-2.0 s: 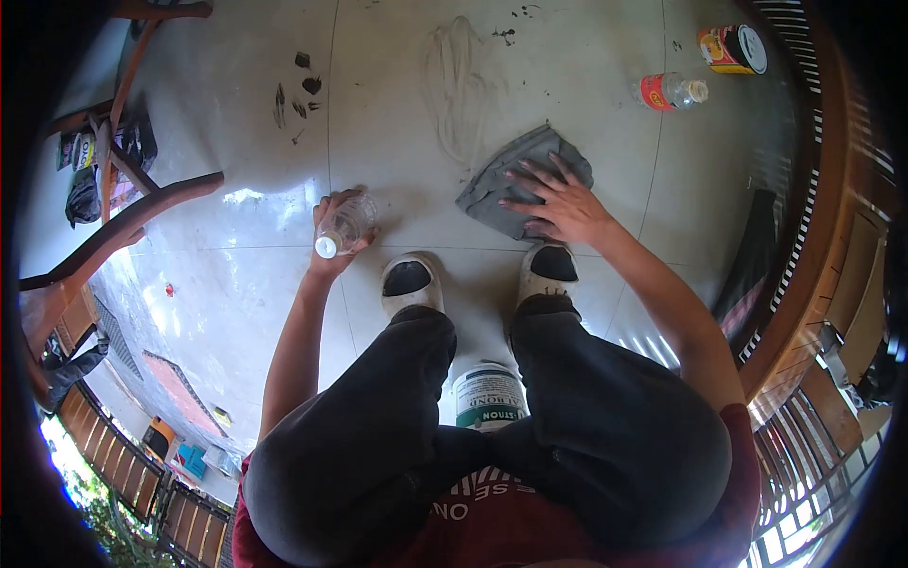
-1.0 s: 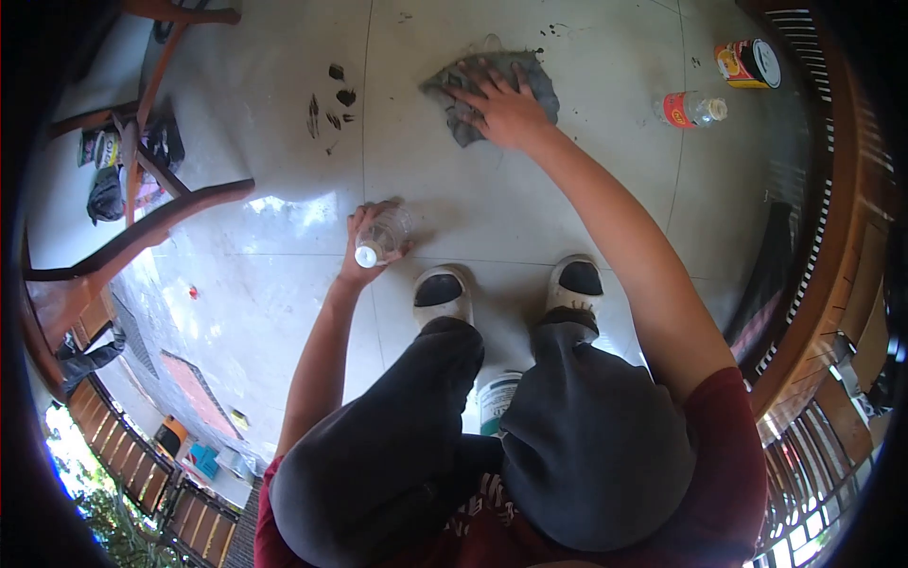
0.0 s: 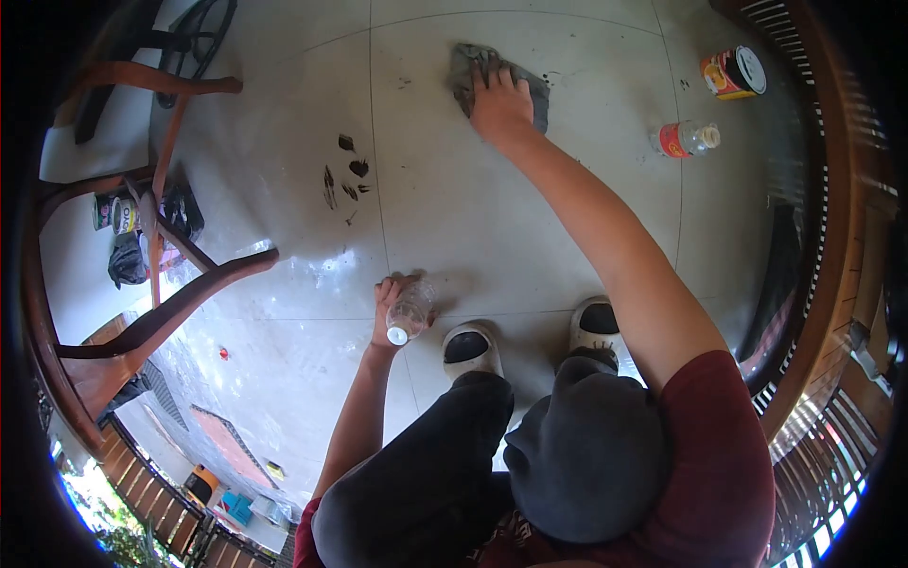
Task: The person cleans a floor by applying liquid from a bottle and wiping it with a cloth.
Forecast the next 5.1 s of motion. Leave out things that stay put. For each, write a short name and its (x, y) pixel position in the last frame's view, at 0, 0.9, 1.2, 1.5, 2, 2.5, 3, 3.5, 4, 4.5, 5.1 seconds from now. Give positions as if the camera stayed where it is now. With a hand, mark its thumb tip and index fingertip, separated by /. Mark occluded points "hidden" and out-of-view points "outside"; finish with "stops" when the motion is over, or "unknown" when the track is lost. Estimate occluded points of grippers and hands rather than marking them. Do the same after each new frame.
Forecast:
gray cloth: (497, 85) (482, 111) (443, 205) (500, 125) (580, 208) (675, 262) (668, 264) stops
clear unlabeled plastic bottle: (410, 310) (416, 313) (418, 312) (415, 311) (411, 304) (457, 283) (511, 143) (522, 102) (528, 94) (516, 110) (531, 90)
white bottle cap: (397, 335) (409, 338) (410, 337) (406, 332) (403, 310) (473, 287) (550, 128) (558, 105) (566, 99) (556, 113) (567, 91)
left hand: (435, 317)/(418, 278) (436, 318)/(420, 281) (435, 318)/(419, 281) (436, 320)/(421, 284) (437, 318)/(419, 282) (469, 299)/(450, 253) (504, 170)/(492, 127) (496, 116)/(521, 79) (506, 113)/(523, 76) (499, 129)/(506, 89) (520, 106)/(527, 69)
right hand: (468, 96)/(479, 63) (462, 128)/(454, 90) (443, 218)/(413, 201) (495, 153)/(474, 125) (597, 230)/(570, 207) (705, 235)/(681, 224) (693, 240)/(671, 236) (689, 242)/(672, 238) stops

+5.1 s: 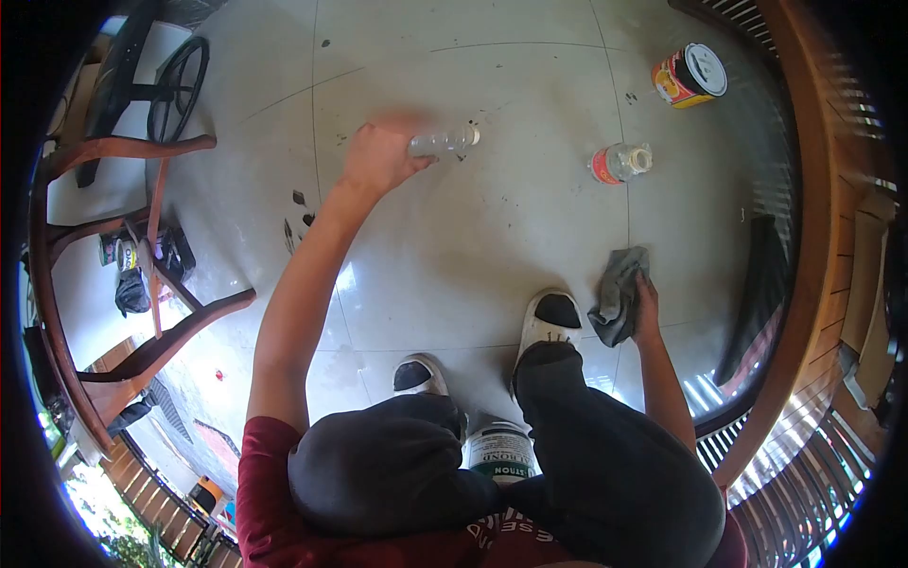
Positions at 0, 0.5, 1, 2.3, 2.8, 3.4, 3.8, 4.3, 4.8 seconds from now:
clear unlabeled plastic bottle: (438, 141) (442, 119) (466, 118) (448, 121) (441, 141) (471, 109) (472, 106) (479, 107) (381, 187)
white bottle cap: (475, 135) hidden hidden (481, 118) (476, 145) (501, 114) (503, 110) (458, 123) (412, 139)
left hand: (429, 158)/(432, 120) (431, 131)/(436, 98) (448, 132)/(466, 105) (445, 138)/(440, 104) (436, 160)/(431, 126) (463, 128)/(461, 96) (463, 126)/(458, 95) (464, 119)/(469, 98) (348, 181)/(382, 184)

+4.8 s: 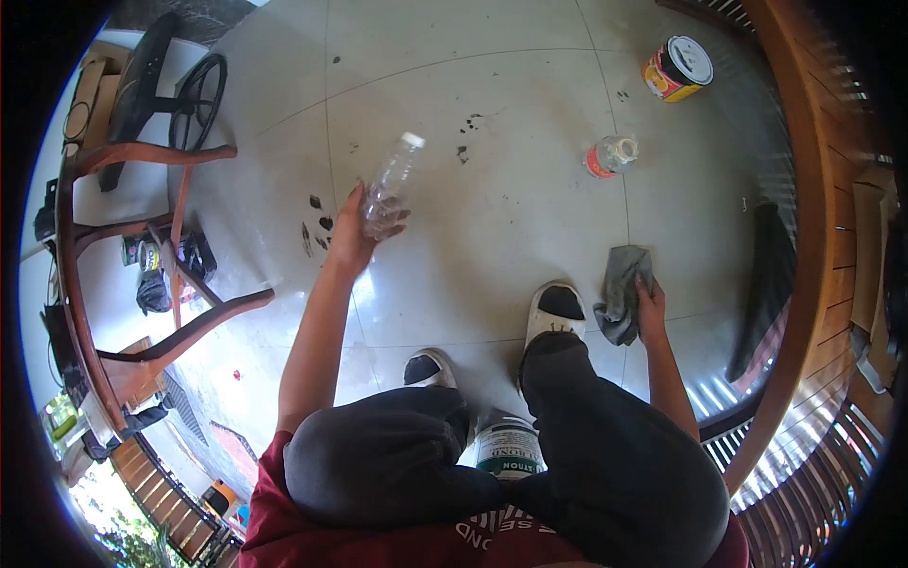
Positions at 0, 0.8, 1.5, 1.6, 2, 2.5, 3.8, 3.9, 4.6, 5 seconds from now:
clear unlabeled plastic bottle: (389, 187) (446, 337) (420, 397) (419, 395) (408, 393) (428, 330) (418, 316) (419, 319) (413, 314) (413, 307)
white bottle cap: (413, 141) (477, 313) (450, 378) (449, 375) (437, 389) (614, 235) stops
plastic bottle with red label: (609, 158) (609, 158) (609, 158) (609, 158) (609, 158) (609, 158) (534, 256) (512, 275) (476, 302) (475, 299)
left hand: (359, 181)/(391, 185) (412, 342)/(434, 312) (389, 397)/(457, 387) (387, 388)/(456, 393) (381, 367)/(448, 400) (448, 357)/(437, 314) (441, 334)/(419, 289) (442, 336)/(419, 292) (432, 329)/(410, 289) (429, 323)/(407, 284)
right hand: (637, 275)/(632, 269) (496, 337)/(480, 303) (454, 390)/(446, 368) (453, 391)/(441, 366) (474, 394)/(439, 394) (611, 249)/(618, 238) (517, 279)/(534, 233) (499, 298)/(507, 248) (496, 325)/(463, 274) (509, 322)/(469, 269)

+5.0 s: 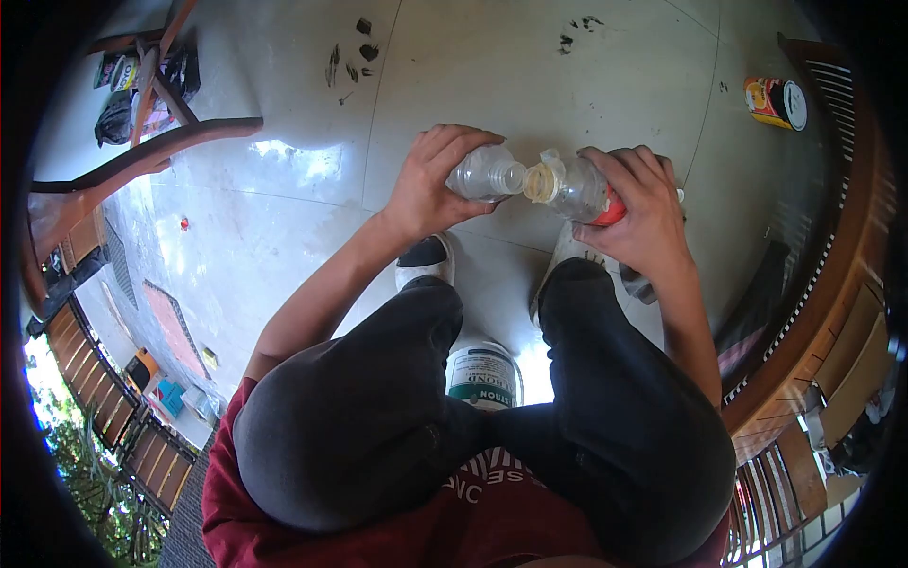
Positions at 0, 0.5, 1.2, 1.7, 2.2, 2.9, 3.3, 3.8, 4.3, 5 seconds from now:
clear unlabeled plastic bottle: (484, 172) (487, 171) (489, 169) (491, 168) (491, 168) (491, 169) (490, 167) (502, 177) (462, 193) (465, 193)
plastic bottle with red label: (579, 190) (581, 192) (584, 188) (584, 186) (583, 186) (582, 187) (583, 183) (621, 186) (745, 199) (741, 193)
left hand: (491, 198)/(494, 141) (487, 198)/(497, 141) (488, 196)/(499, 139) (487, 196)/(500, 139) (488, 194)/(500, 139) (488, 195)/(500, 140) (492, 194)/(503, 139) (523, 211)/(524, 148) (488, 223)/(478, 157) (489, 222)/(471, 160)
right hand: (593, 230)/(587, 155) (602, 228)/(595, 154) (600, 223)/(594, 152) (600, 220)/(594, 153) (598, 223)/(593, 152) (604, 227)/(598, 154) (599, 219)/(594, 150) (592, 210)/(618, 157) (727, 186)/(747, 191) (663, 194)/(688, 186)

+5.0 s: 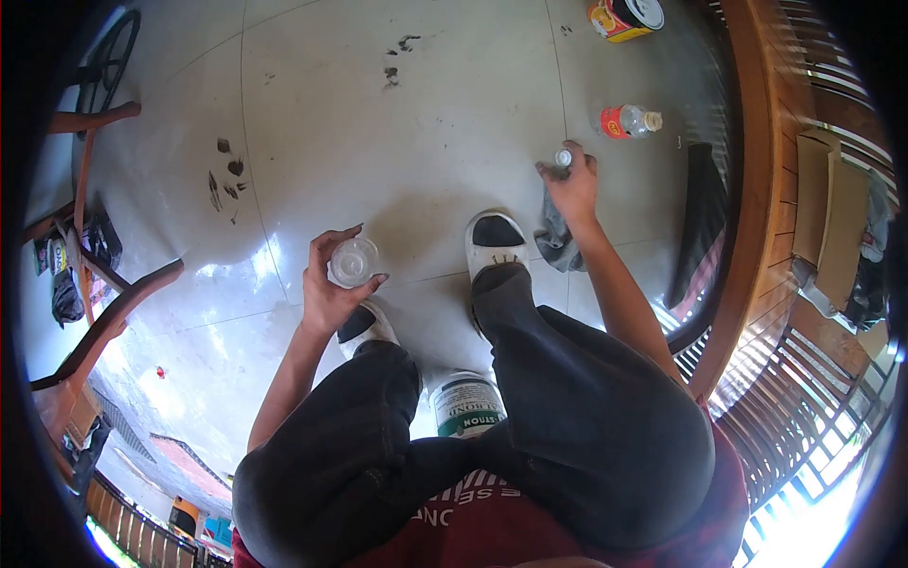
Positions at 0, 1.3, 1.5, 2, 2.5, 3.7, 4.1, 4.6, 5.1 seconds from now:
gray cloth: (559, 227) (559, 227) (559, 227) (559, 227) (552, 223) (465, 142) (367, 200) (410, 210) (450, 161)
clear unlabeled plastic bottle: (353, 261) (390, 277) (391, 267) (397, 279) (333, 246) (290, 255) (290, 255) (290, 255) (282, 259)
white bottle cap: (563, 158) (399, 270) (403, 255) (415, 273) (325, 247) (271, 276) (271, 276) (271, 276) (263, 269)
left hand: (383, 277)/(342, 232) (405, 306)/(387, 235) (404, 297)/(382, 230) (404, 304)/(397, 241) (361, 258)/(322, 216) (335, 299)/(285, 247) (334, 302)/(288, 249) (329, 302)/(275, 247) (301, 266)/(272, 240)
right hand: (548, 164)/(570, 143) (422, 280)/(392, 257) (424, 272)/(401, 247) (420, 283)/(427, 263) (535, 191)/(540, 188) (490, 134)/(479, 106) (383, 229)/(354, 211) (433, 225)/(399, 210) (455, 190)/(439, 158)

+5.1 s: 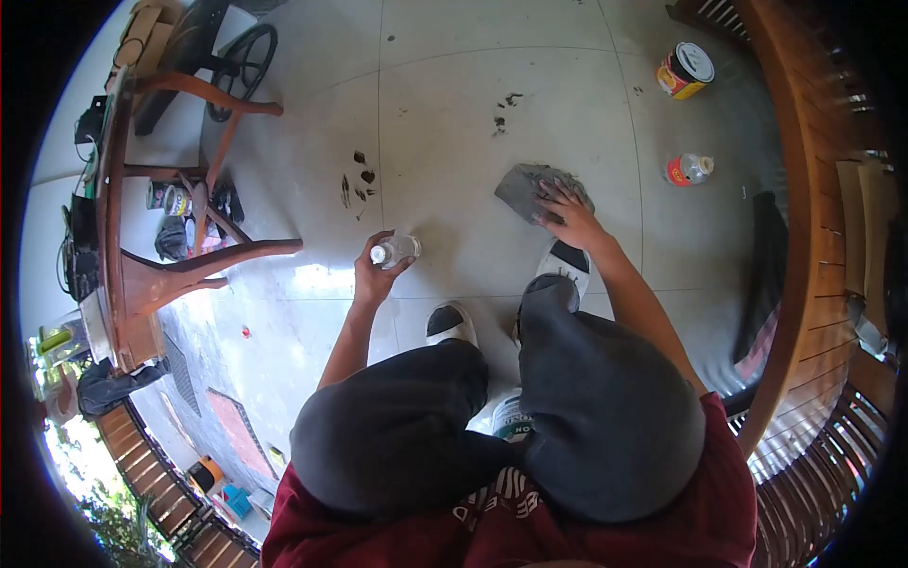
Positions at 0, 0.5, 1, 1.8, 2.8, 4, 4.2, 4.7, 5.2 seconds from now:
gray cloth: (542, 195) (535, 181) (541, 162) (553, 191) (513, 130) stops
clear unlabeled plastic bottle: (396, 251) (404, 224) stops
white bottle cap: (379, 254) (389, 228) (394, 235) stops
left hand: (412, 259)/(391, 234) (419, 237)/(400, 206) stops
right hand: (546, 223)/(535, 195) (537, 221)/(526, 186) (575, 157)/(563, 160) (567, 186)/(576, 187) (537, 136)/(514, 102) (537, 137)/(513, 106) (537, 137)/(512, 107) (534, 137)/(510, 105) (538, 140)/(508, 114)

